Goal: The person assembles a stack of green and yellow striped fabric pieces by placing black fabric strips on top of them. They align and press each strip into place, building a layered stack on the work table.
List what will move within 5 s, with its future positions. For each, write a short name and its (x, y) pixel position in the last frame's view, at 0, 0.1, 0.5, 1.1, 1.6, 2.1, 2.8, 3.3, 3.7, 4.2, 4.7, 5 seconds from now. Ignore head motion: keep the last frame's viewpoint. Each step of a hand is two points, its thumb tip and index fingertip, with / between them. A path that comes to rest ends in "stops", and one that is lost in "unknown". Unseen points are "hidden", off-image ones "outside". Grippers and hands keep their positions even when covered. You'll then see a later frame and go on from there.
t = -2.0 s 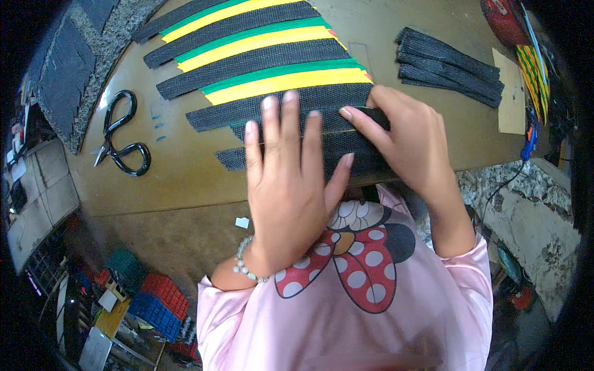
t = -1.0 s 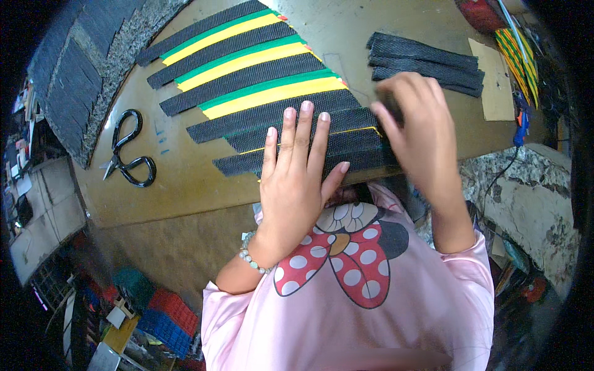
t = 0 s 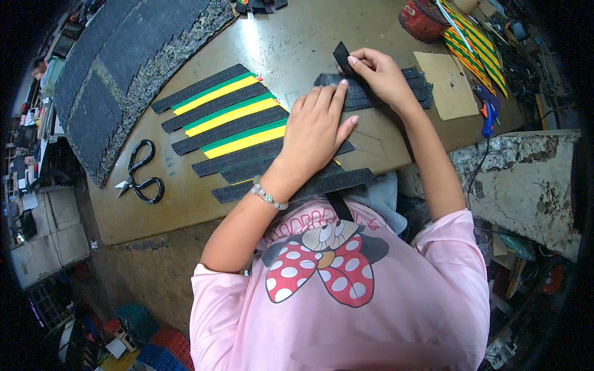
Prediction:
black woven fabric strip: (364, 81) (369, 85) (328, 103) (255, 143) (251, 147) (252, 147) (258, 147) (264, 145) (261, 145) (259, 147) (265, 146) (270, 146)
left hand: (356, 118)/(343, 86) (356, 120)/(344, 86) (358, 129)/(339, 84) (212, 168)/(201, 154) (215, 172)/(204, 153) (213, 172)/(202, 153) (216, 156)/(200, 143) (214, 164)/(221, 147) (212, 160)/(223, 148) (211, 163)/(222, 149) (278, 165)/(255, 130) (278, 175)/(256, 134)
right hand: (348, 60)/(345, 63) (354, 59)/(347, 62) (488, 83)/(482, 59) (217, 148)/(233, 147) (222, 148)/(236, 148) (221, 149)/(235, 147) (223, 147)/(237, 142) (275, 135)/(291, 130) (272, 134)/(290, 129) (270, 136)/(286, 128) (271, 136)/(291, 127) (301, 131)/(318, 127)

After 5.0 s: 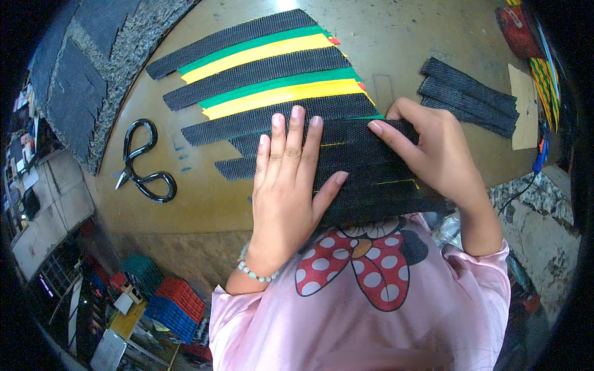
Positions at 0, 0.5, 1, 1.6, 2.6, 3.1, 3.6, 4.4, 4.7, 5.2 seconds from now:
black woven fabric strip: (327, 132) (336, 132) (344, 149) (336, 163) stops
black woven fabric strip: hidden hidden hidden (422, 59) (528, 96) (480, 119) (336, 183) (302, 120) stops
left hand: (336, 175)/(313, 117) (339, 177)/(329, 128) (337, 184)/(330, 139) (432, 146)/(427, 100) (438, 124)/(442, 89) (477, 186)/(480, 142) (280, 177)/(278, 181) (240, 135)/(240, 144) (235, 133)/(240, 144) (241, 137)/(243, 148)
right hand: (379, 128)/(399, 124) (373, 127)/(395, 126) (352, 192)/(368, 143) (417, 61)/(425, 50) (552, 118)/(550, 105) (536, 283)/(548, 264) (372, 204)/(380, 189) (358, 114)/(380, 122) stops

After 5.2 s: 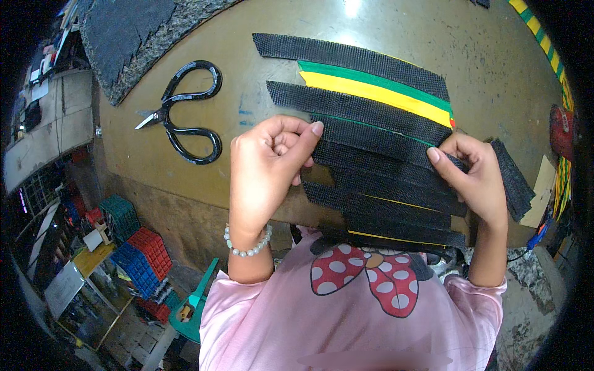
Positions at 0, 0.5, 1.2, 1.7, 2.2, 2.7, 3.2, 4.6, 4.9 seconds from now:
black woven fabric strip: (379, 141) (377, 141) (385, 142) (389, 145) (400, 147) (389, 139) (387, 139) (399, 146) (399, 144)
left hand: (317, 128)/(309, 138) (315, 127)/(309, 137) (313, 132)/(325, 118) (330, 162)/(354, 130) (377, 145)/(394, 127) (366, 127)/(371, 117) (193, 134)/(179, 108) (370, 176)/(393, 141) (389, 184)/(422, 151)
right hand: (429, 153)/(441, 167) (429, 153)/(442, 165) (426, 156)/(440, 164) (424, 156)/(441, 163) (423, 153)/(437, 156) (418, 150)/(435, 153) (418, 151)/(437, 154) (438, 158)/(452, 157) (439, 159)/(454, 157)

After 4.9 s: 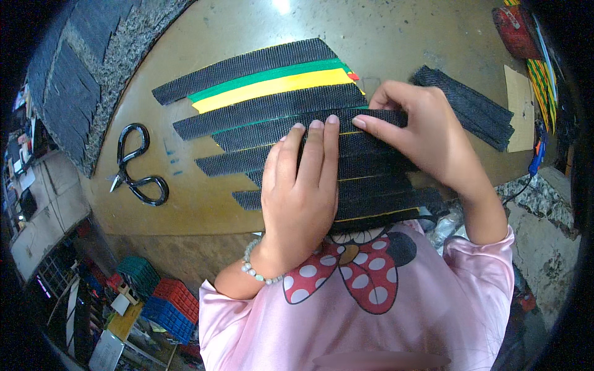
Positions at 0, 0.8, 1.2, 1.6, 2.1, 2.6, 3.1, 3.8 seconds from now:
black woven fabric strip: (311, 122) (306, 124) (309, 146) stops
black woven fabric strip: hidden hidden hidden (454, 87) (446, 154) (263, 101) (266, 106) (265, 110)
left hand: (319, 166)/(335, 119) (336, 158)/(339, 115) (355, 171)/(350, 138) (431, 131)/(435, 90) (426, 173)/(402, 137) (206, 113)/(208, 120) (218, 115)/(215, 126) (215, 117)/(213, 129)
right hand: (364, 118)/(384, 109) (376, 138)/(378, 108) (443, 92)/(449, 70) (462, 78)/(458, 75) (467, 185)/(477, 132) (276, 98)/(299, 94) (281, 102)/(304, 99) (286, 105)/(305, 102)

